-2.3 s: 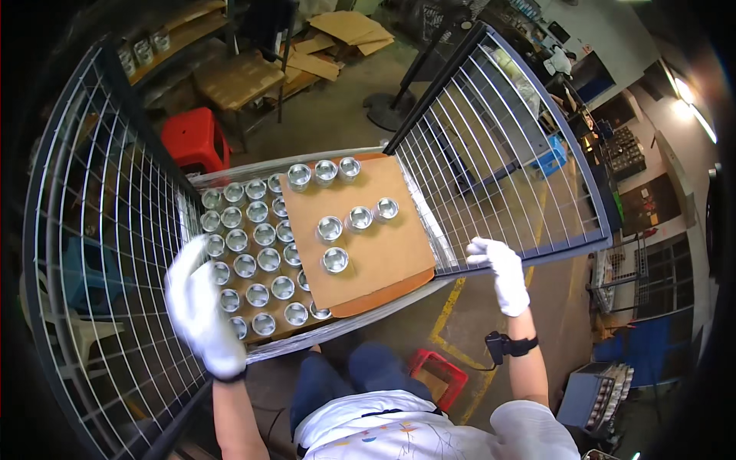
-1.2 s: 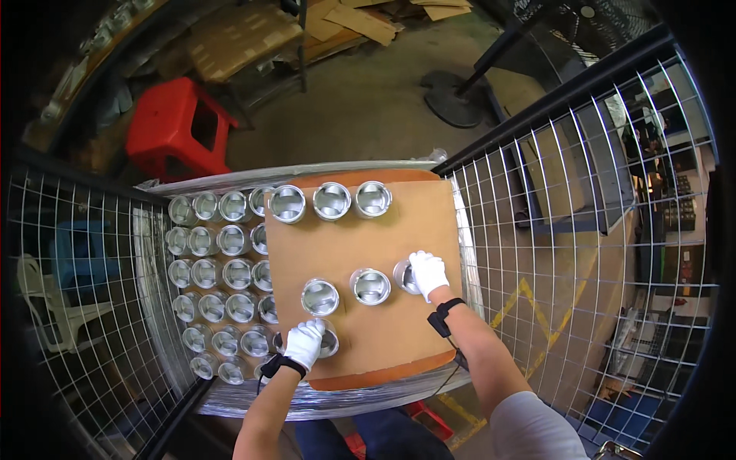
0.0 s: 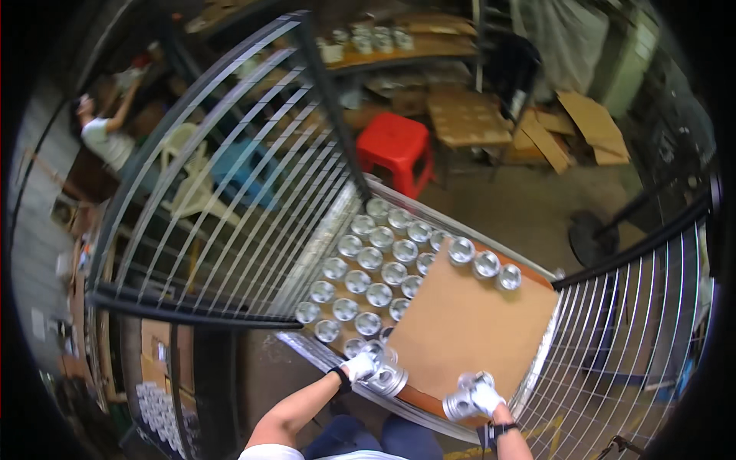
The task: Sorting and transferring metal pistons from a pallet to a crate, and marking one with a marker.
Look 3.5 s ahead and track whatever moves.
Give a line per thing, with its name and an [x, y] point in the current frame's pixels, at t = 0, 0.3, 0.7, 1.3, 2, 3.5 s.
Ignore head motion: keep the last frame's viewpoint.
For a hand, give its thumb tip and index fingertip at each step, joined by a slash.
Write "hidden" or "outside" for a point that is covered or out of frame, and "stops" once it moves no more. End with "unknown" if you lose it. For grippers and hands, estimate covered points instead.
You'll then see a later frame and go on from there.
silver metal piston: [389, 379] [301, 403] [239, 452] outside outside [180, 436]
silver metal piston: [381, 354] hidden hidden hidden hidden [146, 434]
silver metal piston: [474, 383] [481, 412] [374, 380] [161, 372] [169, 389] [168, 395]
silver metal piston: [459, 406] [462, 425] [385, 397] [182, 384] [184, 398] hidden
left hand: [374, 366]/[382, 363] [294, 409]/[298, 400] [232, 454]/[232, 448] outside outside [160, 436]/[160, 434]
right hand: [470, 396]/[467, 395] [457, 407]/[458, 404] [377, 388]/[378, 377] [172, 372]/[171, 372] [177, 389]/[174, 385] [149, 425]/[157, 421]

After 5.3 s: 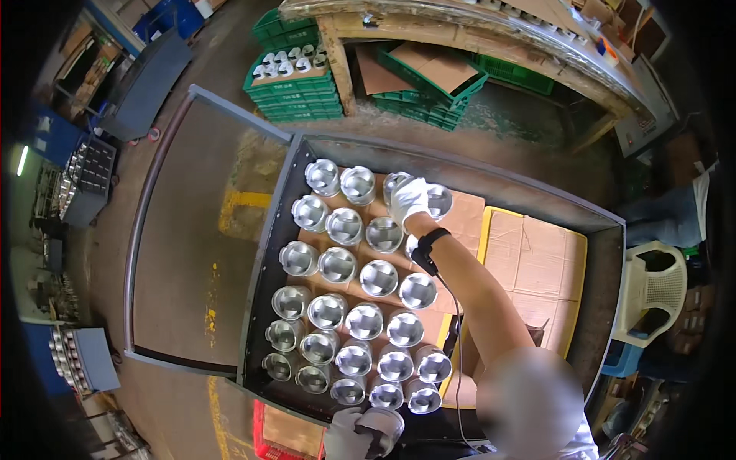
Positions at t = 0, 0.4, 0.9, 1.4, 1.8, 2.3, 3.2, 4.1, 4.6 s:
silver metal piston: [379, 428] [375, 430] [383, 419] [451, 357] [443, 325] [441, 329] outside hidden hidden
left hand: [365, 425]/[361, 414] [359, 429]/[355, 420] [370, 411]/[366, 403] [404, 403]/[400, 388] [358, 423]/[354, 412] [351, 427]/[348, 417] outside outside outside
right hand: [401, 198]/[399, 186] [395, 195]/[399, 184] [382, 402]/[385, 381] [464, 354]/[465, 348] [452, 323]/[452, 323] [451, 329]/[453, 331] outside outside outside

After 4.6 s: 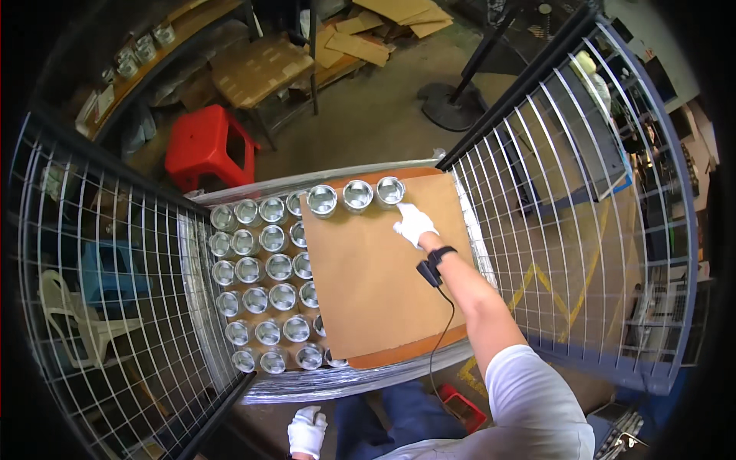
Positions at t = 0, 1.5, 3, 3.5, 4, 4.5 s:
silver metal piston: [390, 191] [380, 325] [364, 342] [334, 358] [297, 451] outside
left hand: [321, 416]/[318, 411] [348, 340]/[372, 337] [331, 356]/[355, 350] [296, 386]/[325, 380] outside outside
right hand: [395, 222]/[400, 207] [405, 333]/[398, 345] [385, 377]/[381, 378] [349, 398]/[353, 399] outside outside

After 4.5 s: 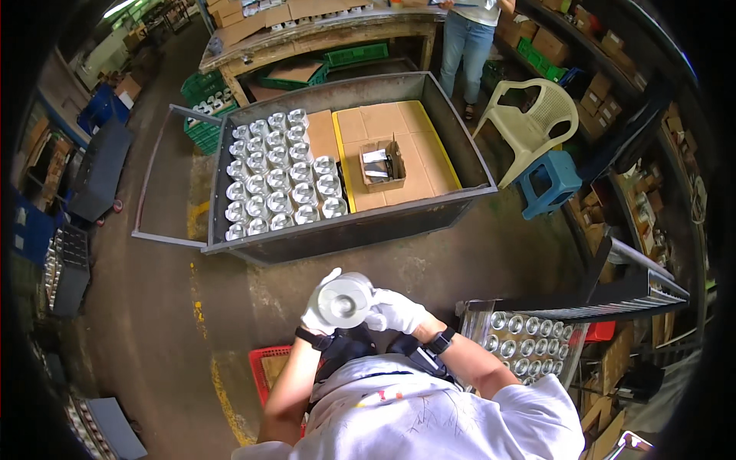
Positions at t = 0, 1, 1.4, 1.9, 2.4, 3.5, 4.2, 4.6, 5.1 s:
silver metal piston: [344, 300] [348, 225] [338, 212] [324, 220] [290, 351] [282, 429] [292, 427] [297, 430] [285, 431]
black marker pen: hidden hidden [374, 177] [342, 165] [273, 293] [265, 426] [293, 432] [280, 429] [251, 439]
left hand: [337, 271]/[362, 281] [334, 227]/[337, 231] [319, 215]/[329, 217] [310, 206]/[327, 210] [267, 303]/[284, 316] [283, 407]/[277, 404] [278, 434]/[272, 415] [282, 429]/[282, 412] [279, 445]/[280, 432]
right hand: [370, 298]/[363, 302] [387, 191]/[389, 192] [383, 179]/[389, 180] [358, 164]/[346, 168] [276, 281]/[271, 280] [259, 412]/[251, 413] [286, 412]/[278, 422] [270, 412]/[266, 420] [251, 430]/[242, 427]

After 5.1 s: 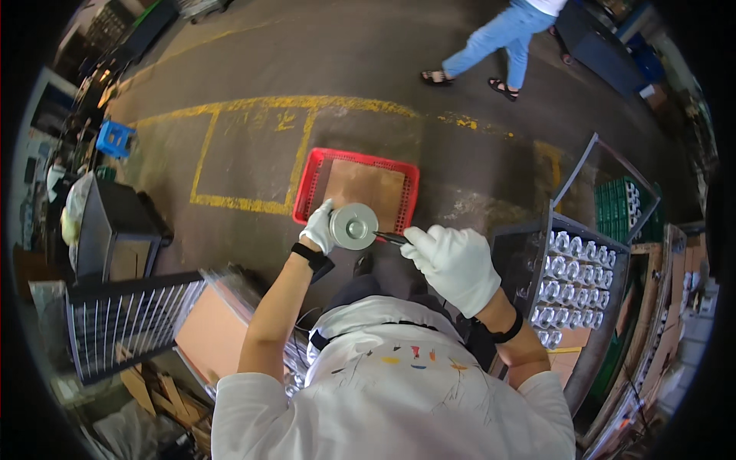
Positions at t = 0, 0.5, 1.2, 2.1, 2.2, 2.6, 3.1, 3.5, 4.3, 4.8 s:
silver metal piston: [353, 225] [317, 180] [445, 286] hidden hidden hidden hidden hidden hidden hidden
black marker pen: [391, 238] [426, 287] [482, 361] [524, 396] [527, 393] hidden hidden hidden hidden hidden
left hand: [329, 197]/[346, 206] [324, 166]/[322, 175] [466, 338]/[489, 340] [526, 377]/[528, 368] [526, 375]/[525, 369] [472, 405]/[468, 400] [379, 410]/[378, 404] [334, 420]/[335, 415] [309, 408]/[312, 402] [311, 406]/[314, 401]
right hand: [410, 255]/[419, 247] [434, 298]/[442, 301] [483, 386]/[489, 387] [521, 397]/[517, 395] [515, 392]/[510, 392] [433, 418]/[432, 410] [312, 369]/[315, 364] [257, 369]/[261, 364] [222, 390]/[219, 388] [217, 384]/[218, 383]

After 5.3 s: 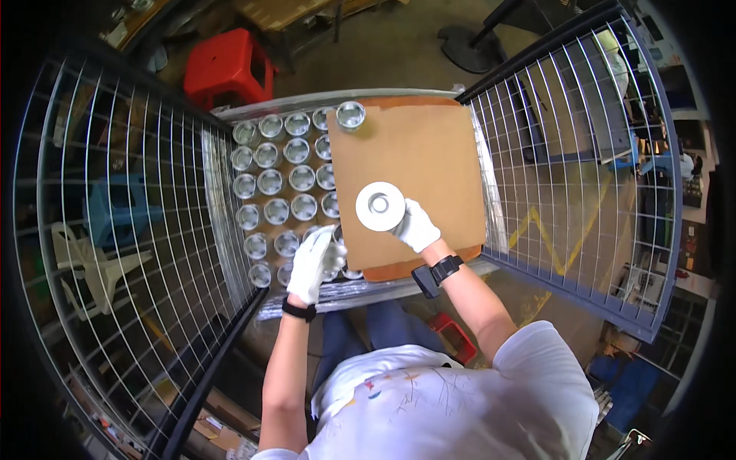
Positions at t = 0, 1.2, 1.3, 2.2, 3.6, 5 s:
silver metal piston: [381, 207] [354, 282] [354, 281] [363, 287] [407, 210] [411, 210]
silver metal piston: [350, 115] [350, 115] [350, 115] [350, 115] [350, 115] [375, 233]
left hand: [325, 239]/[335, 235] [322, 266]/[350, 262] [324, 266]/[351, 261] [337, 268]/[351, 260] [322, 289]/[331, 288] [334, 263]/[348, 260]
right hand: [390, 209]/[383, 207] [364, 279]/[359, 257] [366, 277]/[361, 256] [368, 265]/[371, 269] [418, 209]/[420, 212] [382, 231]/[375, 224]

